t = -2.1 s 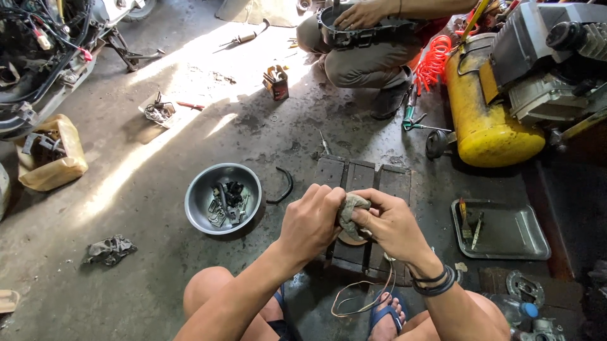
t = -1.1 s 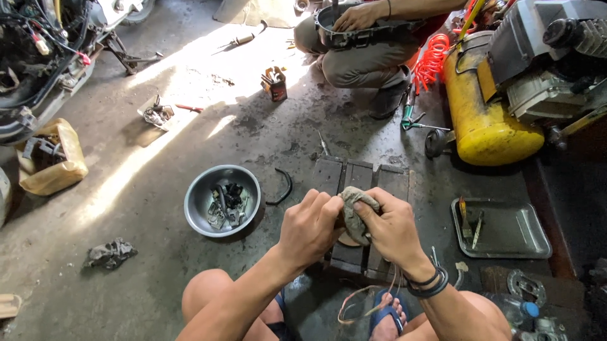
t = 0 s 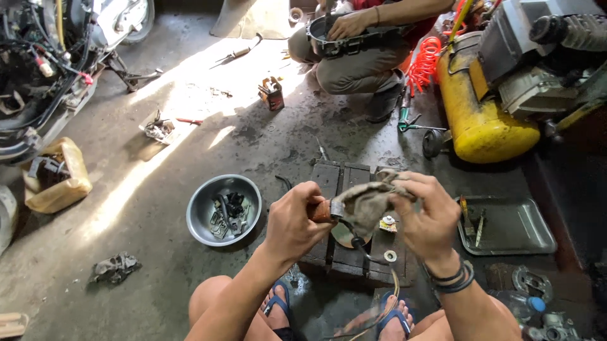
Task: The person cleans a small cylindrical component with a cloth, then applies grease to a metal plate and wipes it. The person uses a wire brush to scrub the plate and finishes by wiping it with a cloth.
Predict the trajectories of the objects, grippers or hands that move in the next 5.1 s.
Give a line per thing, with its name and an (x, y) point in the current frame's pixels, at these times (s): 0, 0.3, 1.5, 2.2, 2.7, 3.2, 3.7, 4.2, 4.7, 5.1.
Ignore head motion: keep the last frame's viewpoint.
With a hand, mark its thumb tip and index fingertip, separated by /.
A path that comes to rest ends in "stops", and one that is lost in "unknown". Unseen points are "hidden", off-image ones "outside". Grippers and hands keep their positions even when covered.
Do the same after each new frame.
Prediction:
dirty grey cloth rag: (368, 202) (353, 206) (362, 208) (363, 213) (369, 223) (359, 223) (356, 227) (361, 231) (357, 211) (364, 234)
copper coil with trailing wires: (324, 210) (337, 217) (338, 216) (342, 223) (343, 222) (341, 229) (339, 232) (338, 230) stops
left hand: (334, 213)/(318, 195) (350, 222)/(340, 200) (352, 231)/(343, 197) (359, 231)/(349, 198) (355, 235)/(349, 202) (351, 241)/(345, 206) (351, 238)/(343, 213) (348, 224)/(337, 213) (331, 218)/(335, 210) (342, 231)/(332, 209)
right hand: (391, 193)/(396, 188) (346, 226)/(344, 209) (360, 218)/(346, 205) (360, 222)/(349, 215) (378, 207)/(373, 208) (358, 237)/(356, 228) (360, 237)/(350, 224) (353, 245)/(351, 219) (373, 227)/(366, 204) (365, 220)/(361, 212)

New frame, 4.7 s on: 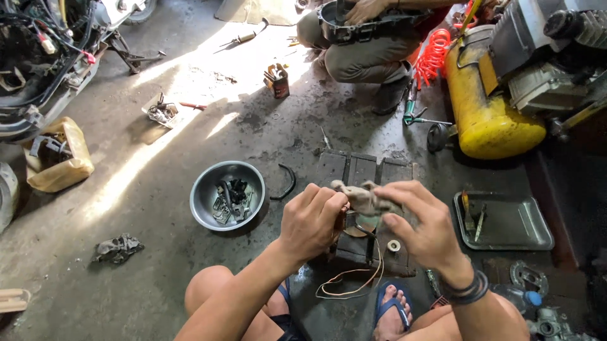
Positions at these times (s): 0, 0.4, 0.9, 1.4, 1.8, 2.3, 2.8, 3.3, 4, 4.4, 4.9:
dirty grey cloth rag: (365, 200) (371, 223) (369, 212) (366, 208) (361, 196) (391, 170) stops
copper coil with trailing wires: (343, 210) (344, 215) (353, 216) (330, 197) (330, 191) (328, 209) (354, 225) (400, 264) (425, 233) (413, 224) (428, 235)
left hand: (341, 204)/(346, 197) (350, 218)/(342, 196) (359, 225)/(351, 197) (346, 206)/(327, 180) (338, 203)/(328, 171) (329, 202)/(338, 191) (360, 218)/(368, 213) (427, 314)/(394, 260) (424, 287)/(414, 242) (420, 243)/(412, 221) (375, 216)/(375, 196)
right hand: (383, 215)/(376, 192) (375, 208)/(372, 200) (368, 224)/(369, 215) (382, 209)/(378, 196) (366, 204)/(355, 199) (391, 157)/(394, 152) (385, 206)/(384, 190) (411, 246)/(392, 222) (450, 237)/(447, 233) (435, 241)/(427, 212) (452, 242)/(443, 218)

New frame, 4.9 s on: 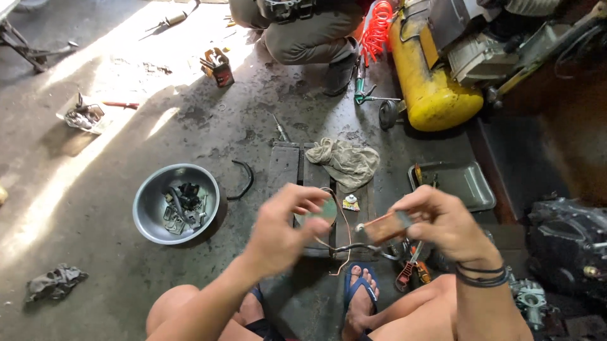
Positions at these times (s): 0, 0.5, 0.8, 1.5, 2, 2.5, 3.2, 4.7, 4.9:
copper coil with trailing wires: (385, 227) (485, 161) outside outside (543, 267) (528, 265) (512, 251) hidden hidden
round slotted metal plate: (477, 238) (477, 238) (477, 238) (477, 238) (477, 238) (477, 238) (477, 238) (390, 186) (357, 185)
left hand: (327, 224)/(327, 197) (226, 220)/(226, 209) (285, 222)/(284, 211) (466, 286)/(473, 279) (444, 294)/(444, 291) (447, 297)/(444, 296) (441, 283)/(439, 283) unknown
right hand: (408, 232)/(398, 207) (524, 157)/(506, 144) outside outside (542, 270)/(551, 270) (525, 268)/(533, 263) (498, 245)/(493, 239) (386, 190)/(393, 175) (353, 191)/(360, 170)

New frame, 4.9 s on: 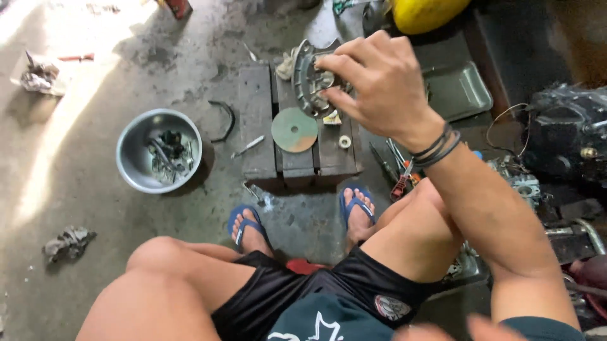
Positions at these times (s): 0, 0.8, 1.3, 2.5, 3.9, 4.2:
round slotted metal plate: (318, 79) (212, 120) (291, 129) (274, 108) stops
small yellow squeeze tube: (332, 117) (332, 117) (329, 118) (291, 117) (285, 109) (283, 109)
small white cap: (344, 142) (344, 142) (344, 142) (344, 142) (297, 109) (293, 110)
right hand: (319, 92)/(321, 63) (312, 82)/(316, 68) (327, 128)/(334, 110) (295, 122)/(297, 113) (305, 114)/(298, 101) (301, 115)/(292, 106)

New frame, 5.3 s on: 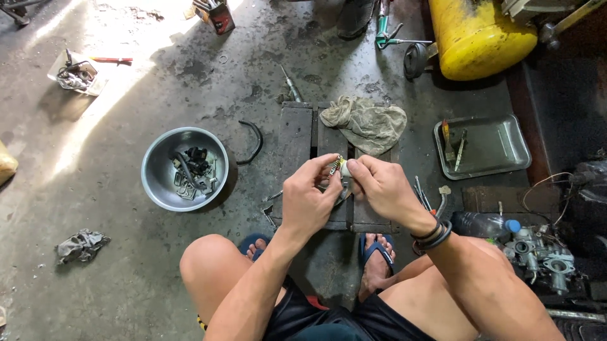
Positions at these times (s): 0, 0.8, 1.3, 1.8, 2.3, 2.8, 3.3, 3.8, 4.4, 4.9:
round slotted metal plate: (338, 189) (338, 189) (322, 184) (321, 180) (339, 161) (329, 181) (208, 165) (169, 203) (165, 205) (193, 197)
small yellow squeeze tube: (337, 166) (332, 158) (294, 144) (291, 145) stops
small white cap: (346, 169) (341, 158) (304, 145) (302, 144) stops
slim metal scraping tool: (273, 196) (273, 196) (273, 196) (273, 196) (273, 196) (273, 196) (273, 196) (260, 202) (253, 204) (265, 211)
left hand: (338, 173)/(337, 154) (331, 164)/(334, 151) (297, 149)/(290, 143) (296, 150)/(283, 144) (320, 145)/(323, 143) (302, 152)/(337, 144) (161, 170)/(180, 133) (131, 205)/(151, 162) (140, 205)/(161, 159) (168, 196)/(191, 147)
right hand: (350, 161)/(353, 189) (344, 157)/(347, 166) (333, 185)/(336, 170) (330, 185)/(333, 171) (351, 166)/(353, 154) (338, 181)/(335, 174) (373, 147)/(373, 147) (277, 202)/(274, 193) (275, 194)/(269, 195) (293, 201)/(284, 198)

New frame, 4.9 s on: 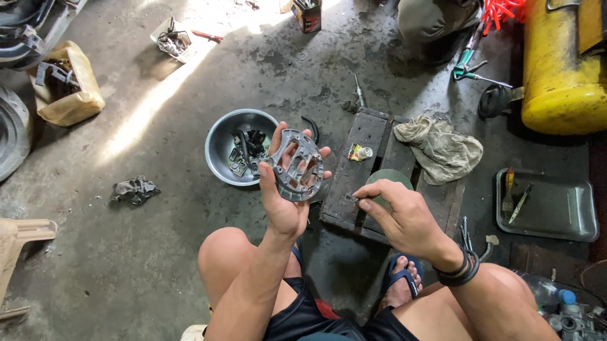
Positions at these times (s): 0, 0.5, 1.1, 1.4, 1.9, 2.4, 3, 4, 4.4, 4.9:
round slotted metal plate: (296, 166) (311, 169) (325, 174) (332, 177) (338, 179) (341, 179) (341, 179) (346, 182) stops
slim metal scraping tool: (358, 197) (366, 193) (371, 194) (373, 199) (371, 201) (370, 199) (364, 196) (396, 191) (399, 188) (409, 168)
left hand: (260, 161)/(283, 124) (294, 166)/(301, 129) (302, 171)/(313, 132) (312, 169)/(325, 136) (316, 167)/(329, 139) (322, 168)/(333, 140) (327, 173)/(333, 141) (318, 172)/(342, 139) (317, 176)/(346, 140) (321, 183)/(344, 142)
right hand: (364, 199)/(355, 194) (364, 195)/(357, 188) (366, 198)/(363, 189) (364, 200)/(362, 191) (353, 197)/(356, 194) (360, 193)/(363, 194) (354, 202)/(357, 200) (387, 190)/(383, 181) (391, 188)/(391, 175) (406, 172)/(412, 155)

